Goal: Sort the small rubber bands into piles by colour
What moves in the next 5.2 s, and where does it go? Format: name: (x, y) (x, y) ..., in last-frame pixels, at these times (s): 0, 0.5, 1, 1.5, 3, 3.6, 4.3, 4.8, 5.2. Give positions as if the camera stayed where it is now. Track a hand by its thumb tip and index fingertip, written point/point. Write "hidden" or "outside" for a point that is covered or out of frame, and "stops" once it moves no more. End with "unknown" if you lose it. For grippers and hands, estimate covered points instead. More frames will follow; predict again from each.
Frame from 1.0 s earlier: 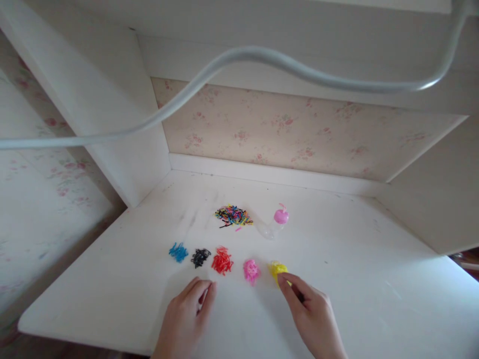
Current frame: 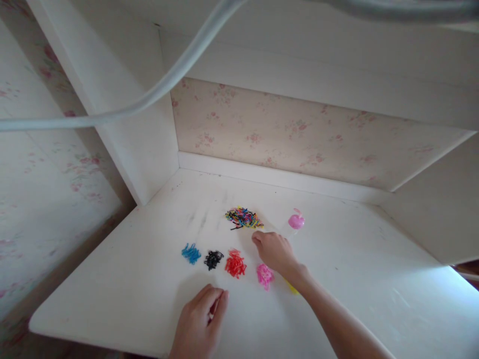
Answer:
pink rubber band: (253, 238) (266, 261) (261, 262) (258, 259) stops
red rubber band: hidden hidden hidden hidden (239, 209) (253, 231) (244, 251) hidden hidden
left hand: (227, 294)/(224, 314) (229, 296)/(223, 316) (230, 295)/(224, 313) (237, 273)/(236, 281) (241, 212)/(240, 216) (254, 229)/(251, 233) (244, 244)/(242, 250) (201, 279)/(199, 300) (202, 281)/(199, 302)
right hand: (258, 239)/(256, 245) (272, 262)/(268, 271) (273, 261)/(268, 272) (313, 281)/(303, 279) (313, 291)/(303, 287) (314, 291)/(304, 288) (314, 291)/(305, 286) (284, 264)/(278, 264) (254, 228)/(257, 222)

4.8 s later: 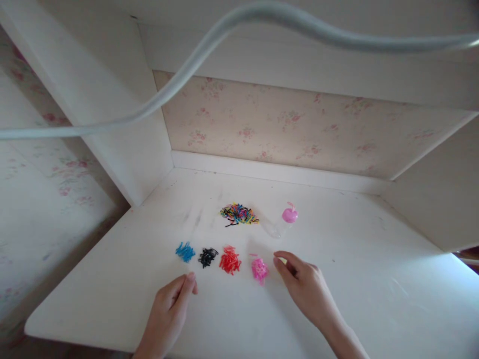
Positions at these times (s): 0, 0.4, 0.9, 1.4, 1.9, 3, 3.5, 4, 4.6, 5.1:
yellow rubber band: hidden (250, 222) (251, 223) (255, 224) (255, 226) (248, 229) (271, 245) (286, 254) (301, 252) (295, 267)
blue rubber band: hidden hidden hidden (252, 227) (253, 228) (245, 232) (269, 248) (284, 256) (277, 256) (237, 223)
left hand: (192, 278)/(192, 299) (193, 280)/(192, 301) (195, 278)/(192, 300) (197, 280)/(193, 300) (197, 280)/(194, 300) (234, 250)/(235, 241) (255, 252)/(258, 261) (291, 257)/(286, 262) (275, 255)/(274, 268) (235, 224)/(237, 225)
right hand: (277, 260)/(272, 259) (249, 225)/(252, 218) (253, 224)/(253, 225) (260, 226)/(257, 229) (258, 229)/(260, 232) (254, 226)/(250, 238) (279, 241)/(271, 251) (293, 249)/(284, 260) (308, 249)/(298, 252) (301, 269)/(292, 270)

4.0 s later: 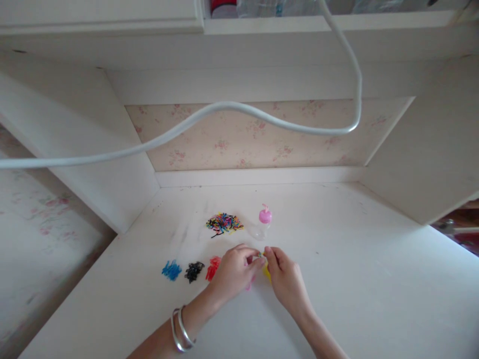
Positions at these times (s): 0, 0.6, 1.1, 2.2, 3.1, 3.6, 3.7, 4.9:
yellow rubber band: (263, 254) (275, 250) (277, 266) (286, 270) hidden hidden hidden hidden
blue rubber band: (260, 256) (252, 258) (220, 232) hidden hidden hidden hidden hidden
red rubber band: hidden hidden hidden (234, 229) (227, 263) hidden hidden hidden
left hand: (263, 256)/(262, 262) (250, 257)/(251, 270) (218, 233)/(220, 235) (236, 238)/(238, 240) (227, 262)/(231, 267) (177, 290)/(182, 285) (177, 291)/(183, 287) (177, 286)/(184, 284)
right hand: (266, 248)/(262, 260) (278, 246)/(273, 251) (279, 266)/(275, 269) (300, 266)/(294, 268) (288, 270)/(283, 274) (276, 262)/(274, 265) (257, 258)/(257, 259) (244, 245)/(245, 247)

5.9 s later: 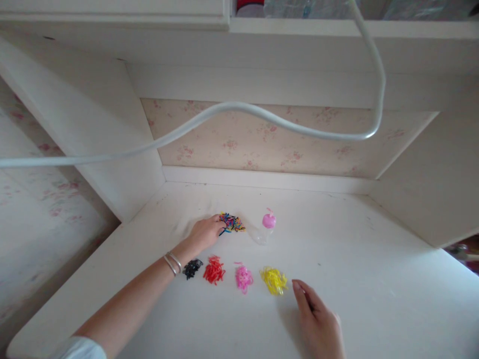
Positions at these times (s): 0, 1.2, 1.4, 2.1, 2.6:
blue rubber band: hidden hidden hidden (227, 230) (174, 252)
right hand: (296, 286)/(292, 285) (232, 238)/(233, 241) (230, 234)/(232, 236) (227, 232)/(231, 236) (181, 251)/(184, 257)

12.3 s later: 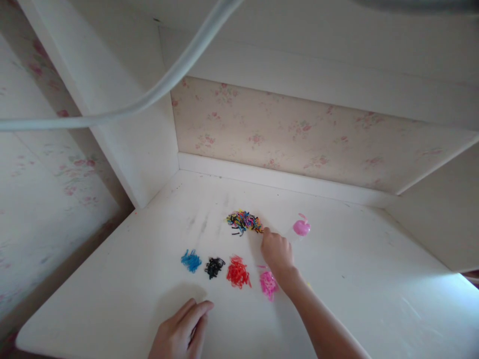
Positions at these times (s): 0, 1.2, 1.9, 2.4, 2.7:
black rubber band: (262, 231) (223, 267) hidden hidden hidden
left hand: (206, 315)/(214, 308) (204, 316)/(215, 308) (218, 256)/(219, 255) (237, 233)/(235, 237) (232, 237)/(231, 239)
right hand: (271, 238)/(266, 235) (235, 273)/(232, 285) (285, 322)/(275, 320) (285, 317)/(274, 318) (284, 318)/(274, 319)

